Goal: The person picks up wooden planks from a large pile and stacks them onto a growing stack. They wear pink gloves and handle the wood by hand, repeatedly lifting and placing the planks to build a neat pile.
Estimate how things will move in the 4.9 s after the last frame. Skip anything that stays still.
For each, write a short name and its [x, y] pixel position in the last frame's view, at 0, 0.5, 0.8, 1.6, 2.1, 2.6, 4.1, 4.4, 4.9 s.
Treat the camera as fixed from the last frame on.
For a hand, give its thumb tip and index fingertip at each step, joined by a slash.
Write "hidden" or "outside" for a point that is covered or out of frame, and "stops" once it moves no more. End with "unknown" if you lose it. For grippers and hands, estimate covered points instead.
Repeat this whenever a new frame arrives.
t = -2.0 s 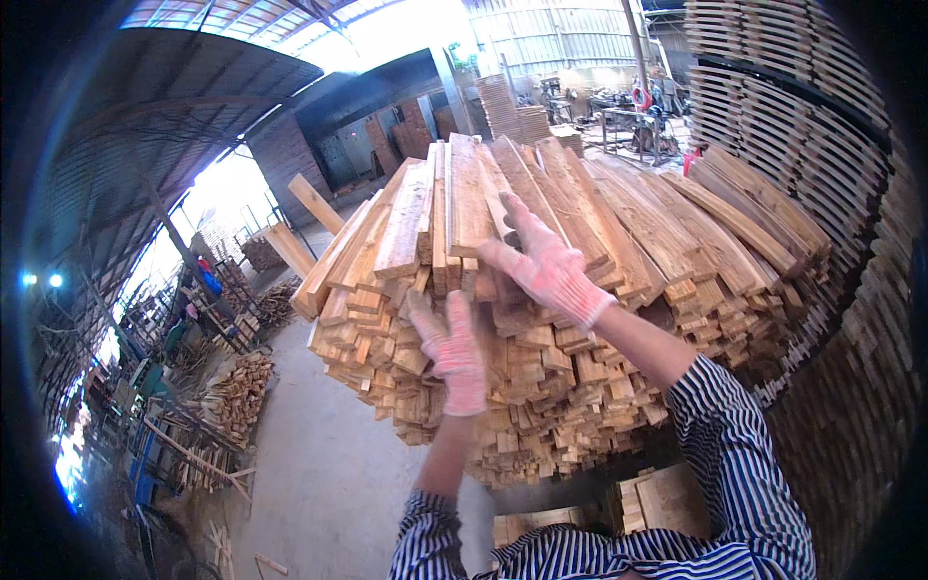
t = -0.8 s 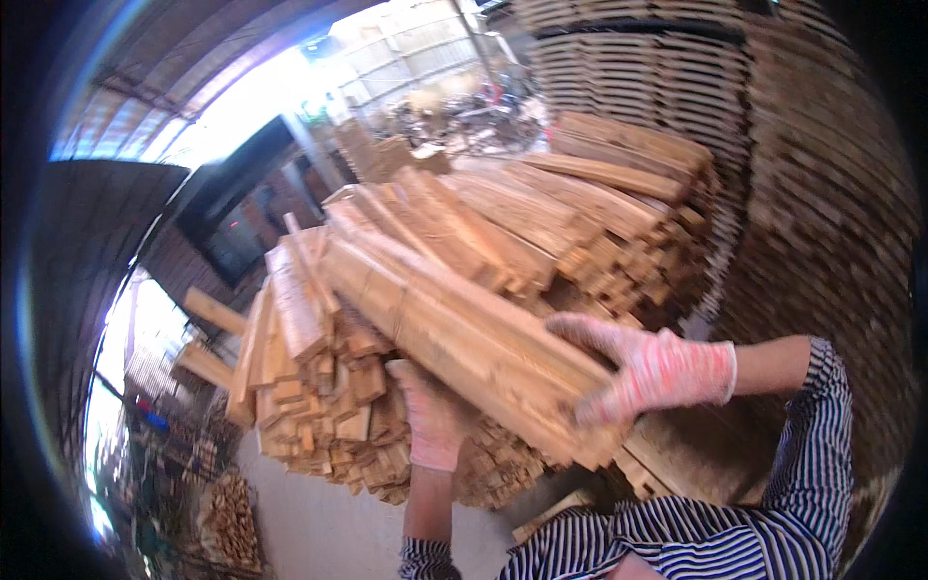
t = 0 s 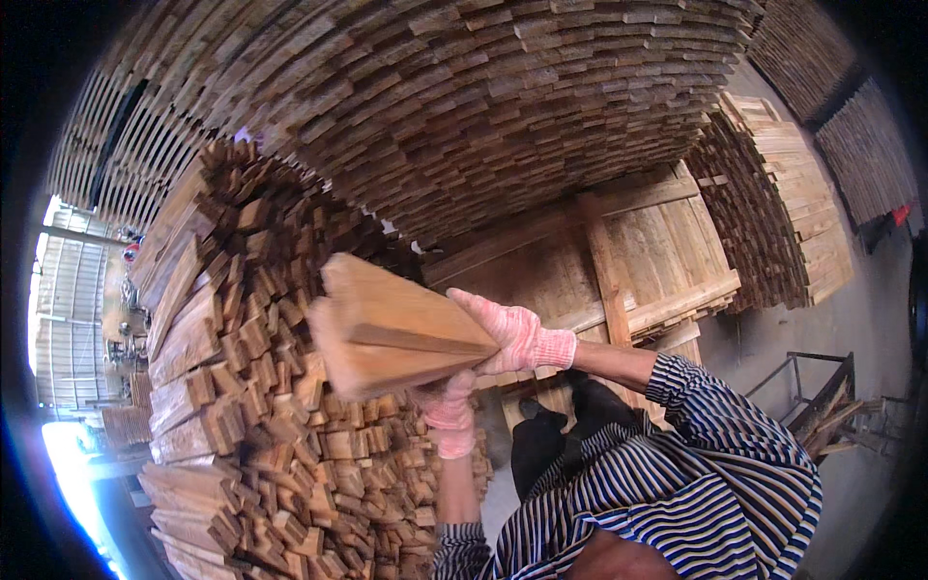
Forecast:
bundle of wooden planks: [406, 331] [475, 256] [504, 298] [479, 306] [476, 306] [475, 309] [465, 296] stops
bundle of wooden planks: [178, 448] [178, 448] [178, 448] [178, 448] [178, 448] [178, 448] [178, 448] [179, 446] [222, 432]
left hand: [464, 399]/[480, 372] [498, 288]/[478, 263] [489, 286]/[469, 287] [446, 296]/[433, 293] [450, 294]/[441, 298] [448, 308]/[449, 292] [480, 403]/[471, 393] [398, 408]/[391, 396] [232, 453]/[236, 394]
right hand: [473, 378]/[453, 293] [500, 306]/[505, 254] [508, 309]/[531, 269] [507, 300]/[522, 274] [542, 286]/[548, 259] [512, 301]/[523, 275] [269, 428]/[222, 421] [232, 428]/[194, 430] [332, 430]/[249, 402]

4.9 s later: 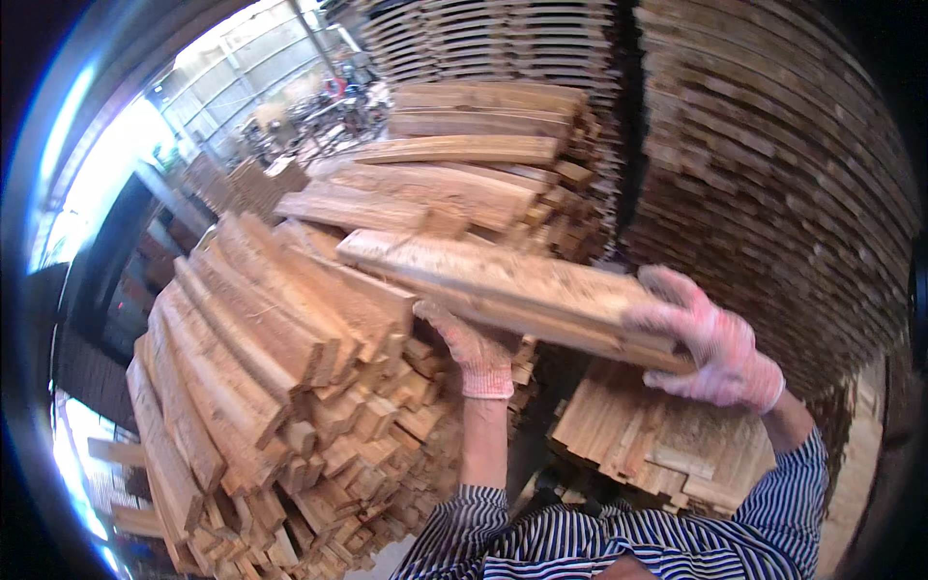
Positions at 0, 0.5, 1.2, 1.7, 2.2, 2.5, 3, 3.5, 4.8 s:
bundle of wooden planks: [515, 294] [610, 333] [632, 411] [644, 409] [640, 425] [680, 425] [666, 422] [668, 410] [668, 410]
bundle of wooden planks: [420, 196] [420, 196] [420, 196] [420, 196] [420, 196] [420, 196] [420, 196] [420, 196] [398, 229]
left hand: [428, 311]/[465, 272] [610, 394]/[615, 384] [633, 389]/[627, 395] [641, 390]/[643, 401] [649, 389]/[647, 399] [642, 449]/[636, 465] [600, 450]/[611, 471] [576, 451]/[582, 465] [471, 281]/[490, 278]
right hand: [644, 388]/[621, 309] [632, 407]/[658, 355] [667, 424]/[688, 416] [647, 424]/[662, 416] [662, 425]/[678, 415] [689, 436]/[704, 427] [684, 438]/[700, 427] [645, 389]/[662, 371] [464, 215]/[452, 166]

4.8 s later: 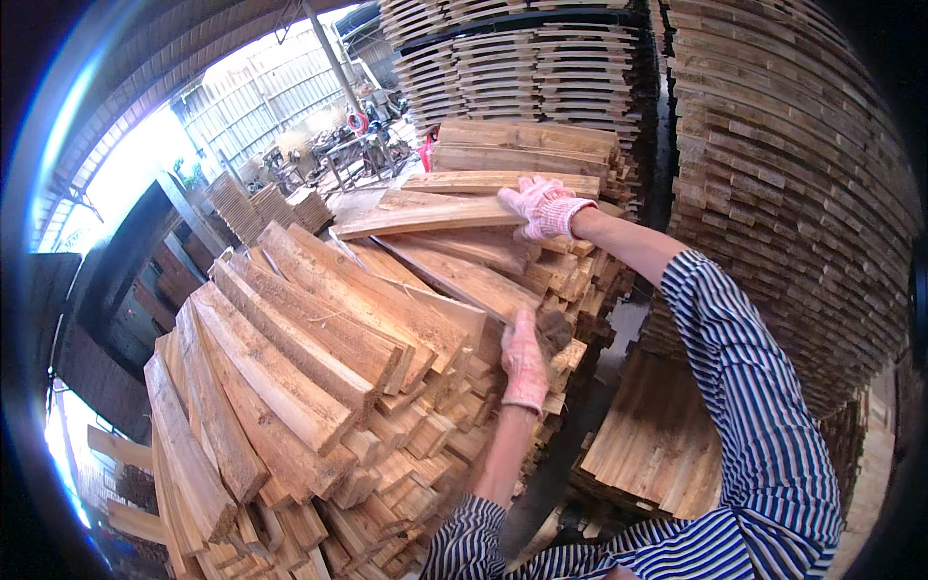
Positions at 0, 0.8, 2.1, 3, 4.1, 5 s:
bundle of wooden planks: [457, 254] [527, 351] [675, 436] [668, 445] [693, 460] [748, 458]
left hand: [525, 306]/[540, 305] [526, 350]/[544, 340] [689, 443]/[685, 436] [688, 440]/[680, 446] [717, 440]/[708, 453] [707, 494]/[721, 452]
right hand: [518, 244]/[506, 198] [609, 390]/[610, 322] [710, 449]/[727, 438] [746, 464]/[763, 453] [748, 473]/[760, 462] [766, 478]/[777, 467]

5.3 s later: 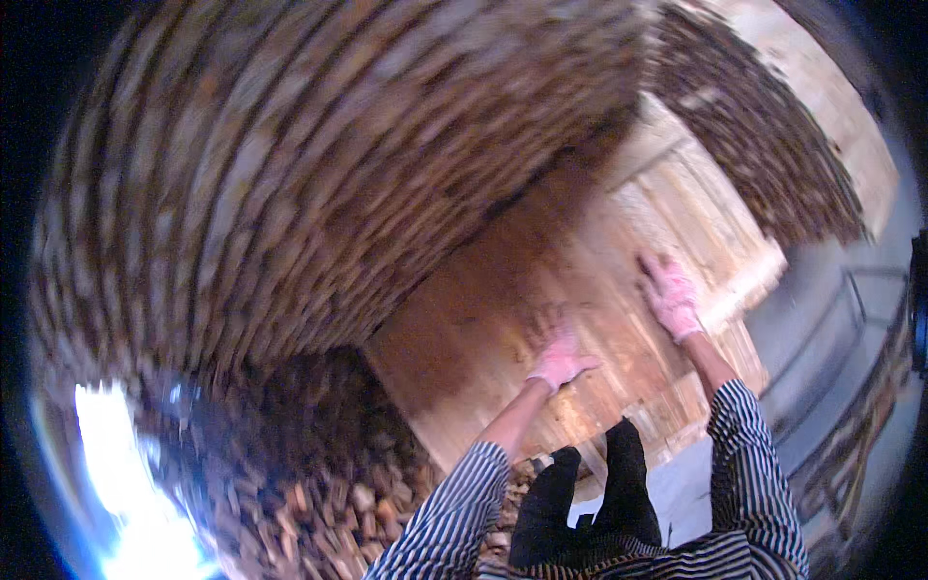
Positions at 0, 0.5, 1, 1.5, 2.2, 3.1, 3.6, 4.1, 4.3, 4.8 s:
bundle of wooden planks: hidden hidden outside outside outside [445, 367] [581, 321] [621, 294] [617, 287] [614, 289]
left hand: [604, 364]/[568, 304] [495, 407]/[475, 384] outside/[383, 576] outside outside [470, 392]/[483, 367] [557, 301]/[567, 301] [584, 268]/[608, 271] [573, 252]/[598, 257] [578, 250]/[595, 258]
right hand: [642, 281]/[645, 254] [602, 264]/[614, 232] outside outside outside [499, 437]/[501, 354] [660, 259]/[667, 225] [613, 321]/[621, 278] [664, 242]/[670, 207] [681, 201]/[683, 179]

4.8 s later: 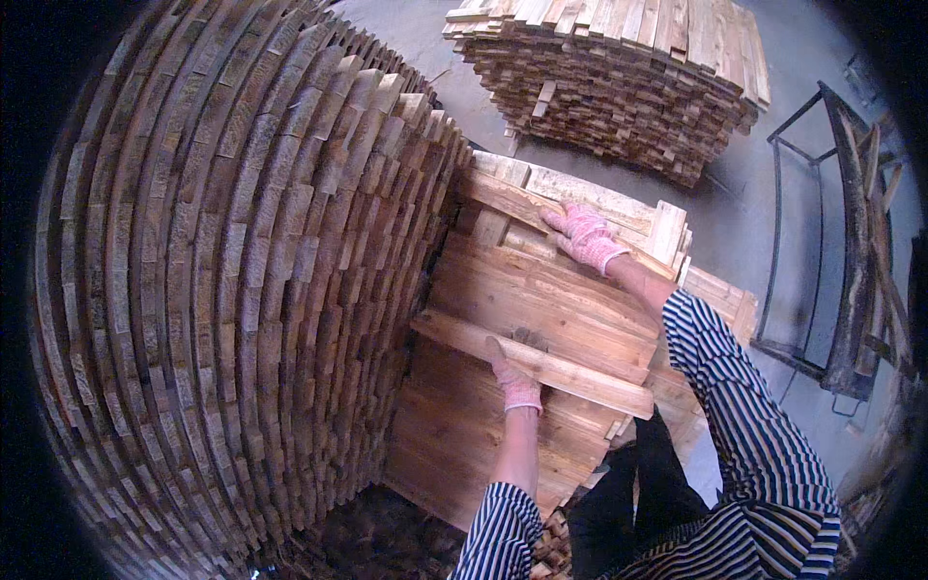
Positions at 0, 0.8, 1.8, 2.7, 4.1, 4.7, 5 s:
bundle of wooden planks: [529, 355] [560, 207] hidden hidden hidden hidden hidden
bundle of wooden planks: hidden hidden outside outside outside outside [411, 514]
left hand: [486, 337]/[511, 329] [586, 350]/[520, 315] outside outside outside outside/[416, 569] [459, 521]/[445, 491]
right hand: [551, 236]/[543, 214] [572, 237]/[563, 209] outside outside outside outside/[375, 578] [461, 509]/[436, 471]

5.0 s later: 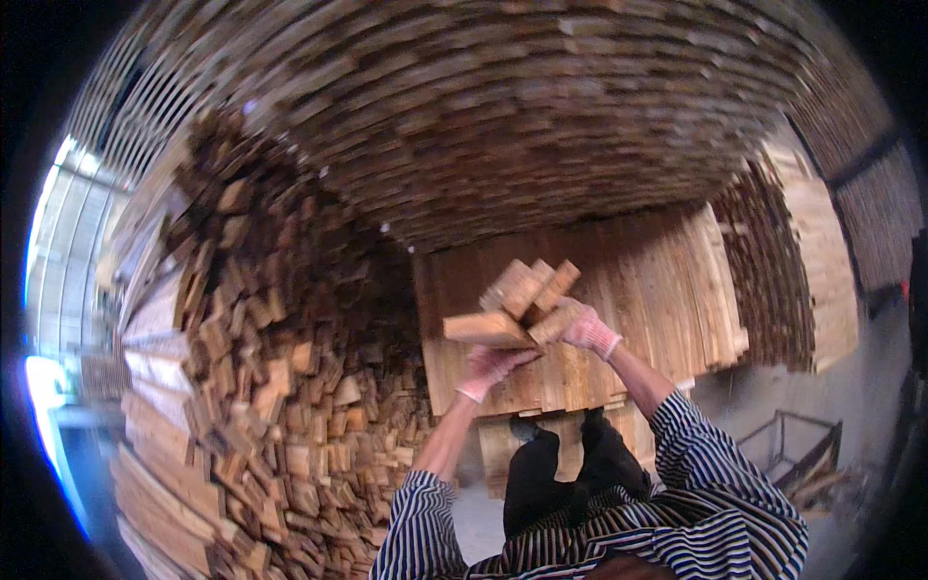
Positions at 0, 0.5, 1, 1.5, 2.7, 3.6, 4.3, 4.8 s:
bundle of wooden planks: [519, 307] [623, 316] [635, 318] [595, 322] [609, 330] [531, 363] [512, 399] [502, 287]
pale wooden planks: hidden hidden hidden hidden [619, 314] [683, 350] [671, 365] [662, 249]
left hand: [530, 350]/[519, 324] [586, 306]/[592, 302] [594, 290]/[601, 294] [582, 289]/[591, 294] [582, 345]/[581, 340] [519, 406]/[492, 375] [511, 415]/[505, 386] [507, 301]/[495, 264]
right hand: [538, 344]/[542, 304] [621, 314]/[650, 284] [660, 322]/[674, 295] [715, 271]/[717, 257] [616, 347]/[629, 313] [701, 356]/[696, 326] [685, 372]/[677, 346] [677, 250]/[667, 226]

